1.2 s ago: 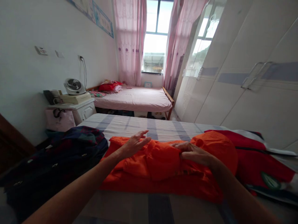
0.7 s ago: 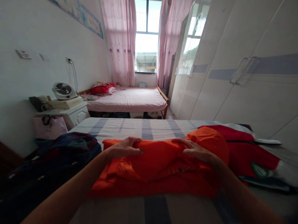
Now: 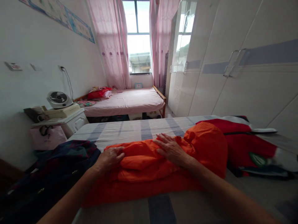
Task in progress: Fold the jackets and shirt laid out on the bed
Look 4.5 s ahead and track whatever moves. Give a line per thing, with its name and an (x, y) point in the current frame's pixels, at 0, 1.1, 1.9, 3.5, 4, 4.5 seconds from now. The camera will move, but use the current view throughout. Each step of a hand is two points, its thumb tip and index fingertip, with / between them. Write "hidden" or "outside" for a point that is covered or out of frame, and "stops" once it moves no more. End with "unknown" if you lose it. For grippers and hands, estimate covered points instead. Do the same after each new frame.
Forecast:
orange hooded jacket: (156, 168) (149, 170) (151, 169) (122, 173) (135, 159) (147, 163)
left hand: (124, 153)/(126, 153) (138, 172)/(139, 159) (155, 172)/(155, 154) unknown
right hand: (159, 150)/(154, 142) (186, 187)/(176, 180) (198, 164)/(196, 164) (120, 138)/(119, 136) (146, 143)/(145, 143) (159, 139)/(159, 137)

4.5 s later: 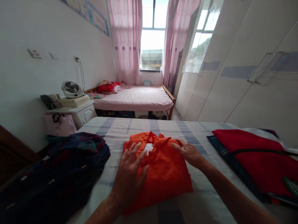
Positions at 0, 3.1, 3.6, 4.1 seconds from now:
orange hooded jacket: (157, 169) (273, 152) stops
dark navy and red plaid shirt: (56, 174) (56, 174) (56, 174) (49, 183)
left hand: (144, 166)/(147, 151) (146, 170)/(150, 161) (147, 170)/(149, 162) (97, 152)/(94, 147)
right hand: (173, 145)/(171, 142) (196, 163)/(192, 151) unknown

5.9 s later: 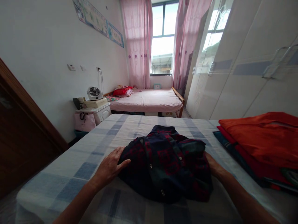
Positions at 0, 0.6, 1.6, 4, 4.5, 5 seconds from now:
dark navy and red plaid shirt: (165, 163) (166, 163) (165, 156) (147, 170) (147, 166) (148, 164)
left hand: (129, 159)/(125, 147) (151, 140)/(146, 136) (84, 113)/(86, 110) (93, 154)/(91, 153) (105, 143)/(99, 149) (102, 148)/(100, 151)
right hand: (193, 145)/(192, 142) (205, 152)/(198, 139) unknown

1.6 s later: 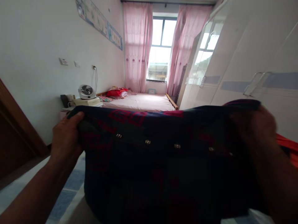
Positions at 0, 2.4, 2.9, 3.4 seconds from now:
dark navy and red plaid shirt: (165, 163) (146, 179) (146, 175) (147, 173)
left hand: (84, 114)/(85, 111) (85, 159)/(82, 158) (99, 147)/(91, 154) (96, 153)/(92, 156)

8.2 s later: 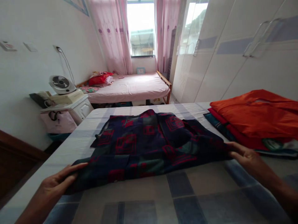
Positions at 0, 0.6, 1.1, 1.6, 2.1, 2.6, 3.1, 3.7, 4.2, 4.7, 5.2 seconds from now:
dark navy and red plaid shirt: (149, 146) (153, 148) (152, 147) (154, 148) (158, 145) (160, 148) (151, 148) (151, 149) (148, 151) stops
left hand: (77, 171)/(82, 164) (81, 174)/(84, 162) (104, 178)/(109, 163) (161, 126)/(159, 125) (169, 99)/(171, 100) (132, 138)/(133, 142) (130, 149)/(128, 136) (128, 146)/(129, 139) (128, 143)/(127, 137) (121, 120)/(124, 118) (107, 118)/(110, 114)
right hand: (229, 150)/(223, 145) (221, 154)/(219, 151) (200, 153)/(195, 153) (202, 155)/(196, 154) (202, 154)/(196, 154) (202, 155)/(197, 155) (199, 151)/(196, 148) (195, 123)/(193, 120) (199, 116)/(198, 118) (185, 119)/(184, 120) (197, 115)/(195, 114)

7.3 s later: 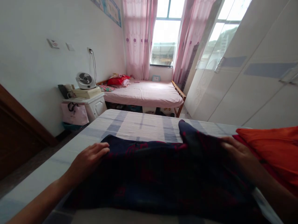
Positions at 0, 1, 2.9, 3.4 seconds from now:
dark navy and red plaid shirt: (156, 177) (163, 172) (156, 174) (162, 179)
left hand: (104, 151)/(109, 149) (117, 157)/(121, 150) unknown

